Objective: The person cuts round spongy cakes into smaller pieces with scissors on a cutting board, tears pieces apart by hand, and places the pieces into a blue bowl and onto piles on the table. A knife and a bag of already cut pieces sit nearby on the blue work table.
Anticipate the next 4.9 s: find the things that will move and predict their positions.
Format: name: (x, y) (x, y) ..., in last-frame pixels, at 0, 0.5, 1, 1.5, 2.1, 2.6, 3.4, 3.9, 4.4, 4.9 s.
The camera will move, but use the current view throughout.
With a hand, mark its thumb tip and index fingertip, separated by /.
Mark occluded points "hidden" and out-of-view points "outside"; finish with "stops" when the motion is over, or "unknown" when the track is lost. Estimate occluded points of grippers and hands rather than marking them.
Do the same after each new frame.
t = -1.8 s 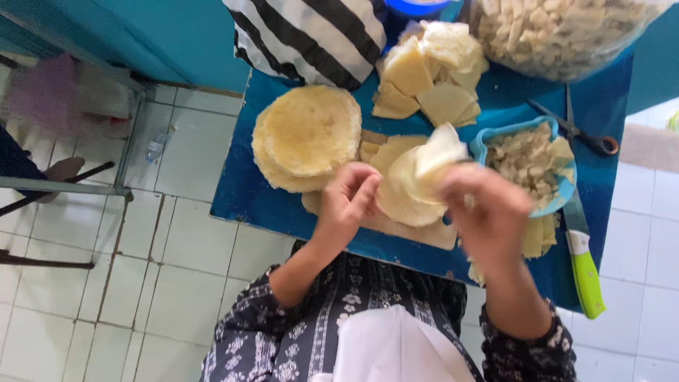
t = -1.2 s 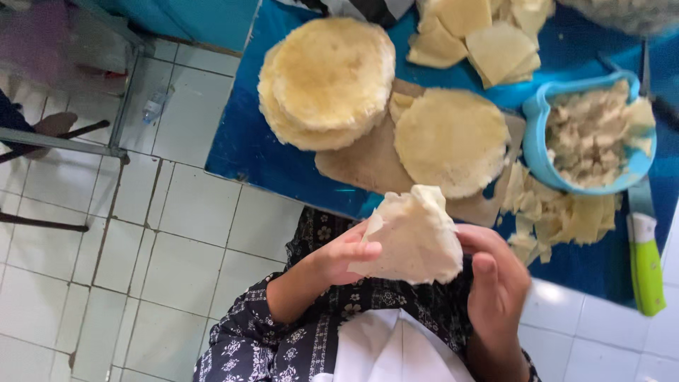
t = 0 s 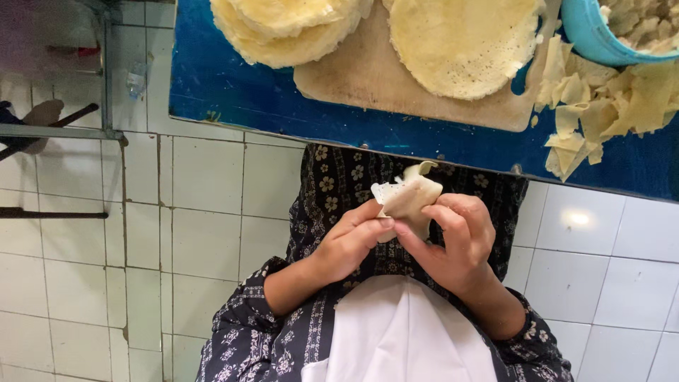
thin round pastry wrapper: (406, 202) (405, 203) (403, 207) (400, 198) (406, 149) (388, 115) (403, 112) (407, 111) (396, 114) (400, 105)
left hand: (383, 220)/(398, 213) (384, 230)/(404, 207) (375, 222)/(398, 203) (369, 230)/(387, 219) (399, 170)/(383, 155) (350, 112)/(335, 95) (382, 87)/(401, 66) (390, 90)/(394, 78) (376, 87)/(388, 66) (386, 94)/(387, 73)
right hand: (402, 219)/(429, 210) (434, 213)/(445, 208) (453, 208)/(460, 205) (434, 217)/(436, 199) (478, 144)/(485, 140) (571, 118)/(569, 109) (415, 153)/(434, 128) (419, 175)/(416, 148) (408, 170)/(413, 149) (572, 134)/(584, 120)

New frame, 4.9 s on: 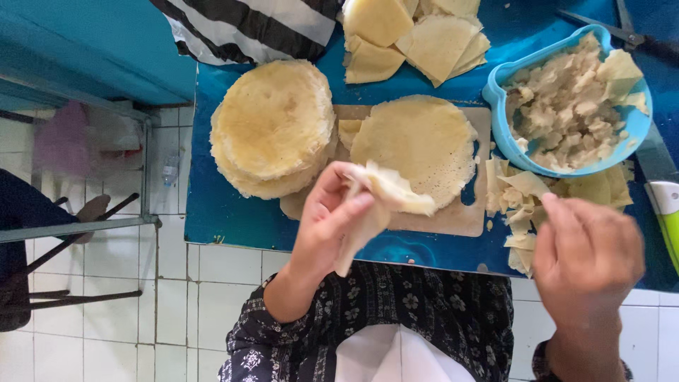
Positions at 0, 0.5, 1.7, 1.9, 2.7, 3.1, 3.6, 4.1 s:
thin round pastry wrapper: (377, 207) (418, 247) (430, 242) (411, 223) (434, 200) (419, 115) (414, 143) (389, 153)
left hand: (363, 199)/(362, 181) (397, 253)/(404, 240) (401, 202)/(405, 206) (394, 177)/(397, 183) (395, 179)/(397, 153) (380, 157)/(384, 152) (367, 188)/(384, 179) (326, 191)/(331, 176)
right hand: (544, 215)/(549, 206) (419, 259)/(414, 222) (482, 257)/(491, 250) (557, 220)/(563, 216) (466, 197)/(458, 189) (465, 168)/(461, 159) (460, 198)/(451, 189) (424, 184)/(417, 171)

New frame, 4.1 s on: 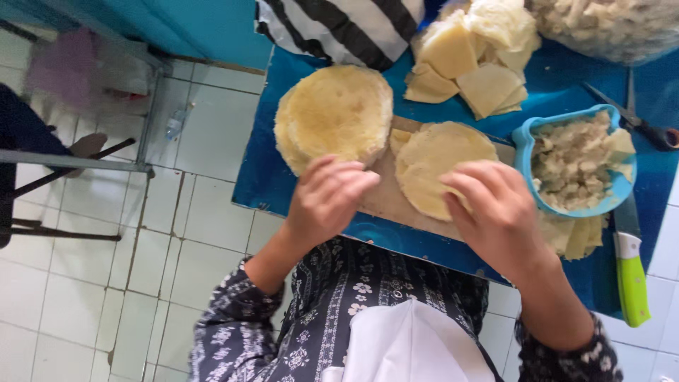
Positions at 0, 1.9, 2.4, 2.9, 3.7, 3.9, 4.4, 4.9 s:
thin round pastry wrapper: (339, 114) (345, 64) (326, 150) (321, 141) (574, 166) (654, 265) (521, 226) (362, 207)
thin round pastry wrapper: hidden hidden hidden hidden (320, 139) (350, 112) (444, 163) (444, 163)
left hand: (357, 184)/(367, 173) (298, 166)/(306, 146) (336, 172)/(337, 153) (345, 165)/(341, 151) (281, 115)/(296, 102) (344, 111)/(352, 103) (415, 194)/(424, 171) (332, 172)/(384, 148)
right hand: (443, 197)/(442, 186) (384, 99)/(380, 85) (358, 173)/(357, 171) (362, 159)/(360, 143) (623, 174)/(619, 146) (673, 243)/outside (545, 245)/(554, 236) (354, 262)/(353, 238)

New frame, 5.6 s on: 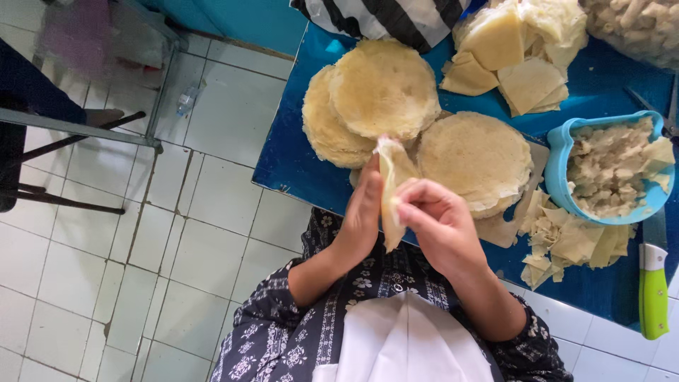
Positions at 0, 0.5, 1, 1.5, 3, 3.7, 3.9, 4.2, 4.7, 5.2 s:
thin round pastry wrapper: (394, 191) (388, 184) (400, 166) (627, 225) (404, 193) (556, 212) (636, 249) (531, 215) (428, 212) (417, 239)
thin round pastry wrapper: hidden hidden hidden hidden hidden (335, 146) (356, 103) (474, 148) stops
thin round pastry wrapper: hidden hidden hidden (311, 127) (475, 141) stops
left hand: (373, 176)/(383, 137) (360, 189)/(382, 186) (322, 168)/(351, 161) (277, 131)/(303, 113) (377, 181)/(399, 172) (278, 139)/(303, 121) (343, 142)/(353, 128) (463, 201)/(463, 154) (408, 186)/(435, 178) (396, 211)/(405, 207)
right hand: (399, 209)/(398, 205) (402, 201)/(402, 199) (465, 183)/(464, 178) outside/(675, 201) (430, 198)/(430, 196) (611, 227)/(596, 208) (655, 250)/(656, 239) (549, 232)/(570, 241) (452, 224)/(461, 206) (449, 229)/(445, 223)

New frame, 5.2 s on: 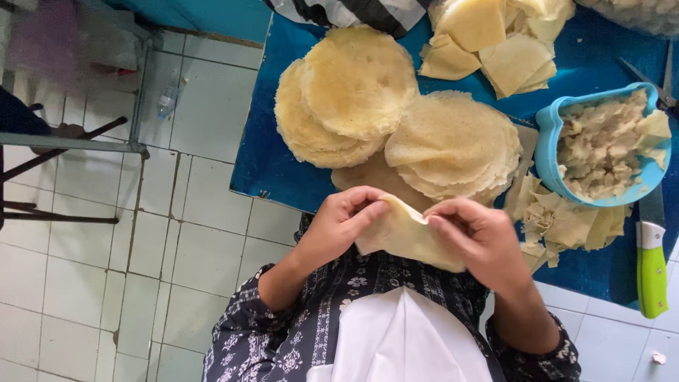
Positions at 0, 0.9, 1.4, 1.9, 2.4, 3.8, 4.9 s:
thin round pastry wrapper: (408, 233) (393, 182) (373, 128) (373, 128) (367, 114) (367, 114) hidden
thin round pastry wrapper: (448, 138) (448, 138) (448, 138) (453, 141) (403, 189) (329, 172) (360, 124)
left hand: (386, 205)/(395, 199) (354, 162)/(355, 153) (345, 94)/(341, 80) (349, 100)/(350, 90) (409, 187)/(423, 160) (332, 176)/(340, 169) (346, 102)/(336, 65)
right hand: (441, 218)/(438, 213) (434, 173)/(428, 165) (428, 106)/(423, 93) (489, 126)/(490, 117) (449, 152)/(441, 129) (397, 188)/(387, 170) (415, 95)/(423, 53)

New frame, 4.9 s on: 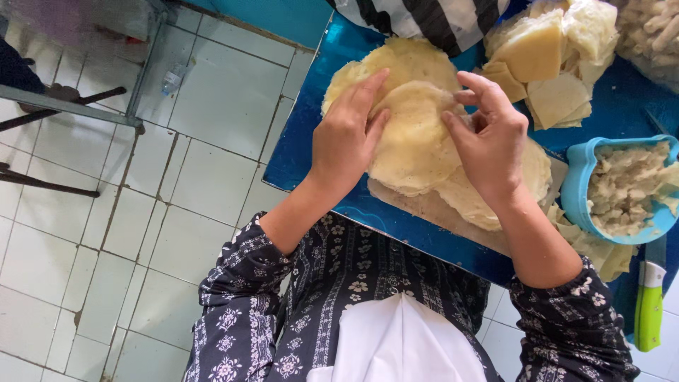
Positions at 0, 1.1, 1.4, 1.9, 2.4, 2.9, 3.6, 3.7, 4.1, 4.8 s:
thin round pastry wrapper: (412, 136) (423, 128) (423, 128) (423, 128) hidden hidden hidden hidden hidden hidden
thin round pastry wrapper: (477, 191) (557, 170) (450, 179) (431, 200) (422, 140) (445, 134) stops
thin round pastry wrapper: hidden (520, 172) (520, 172) (520, 172) (520, 172) (520, 172) (511, 179) (516, 174) (499, 189) (433, 173)
left hand: (385, 111)/(385, 74) (415, 144)/(420, 127) (400, 163)/(432, 159) (403, 188)/(410, 173) (386, 113)/(382, 108) (414, 142)/(422, 124) (414, 138)/(419, 121) (416, 138)/(422, 120) (422, 188)/(448, 170) (383, 152)/(385, 141)
right hand: (449, 115)/(464, 76) (582, 160)/(592, 149) (447, 231)/(447, 213) (453, 183)/(450, 173) (448, 113)/(453, 109) (510, 152)/(514, 141) (513, 150)/(517, 145) (538, 163)/(541, 159) (456, 246)/(457, 233) (462, 143)/(456, 143)

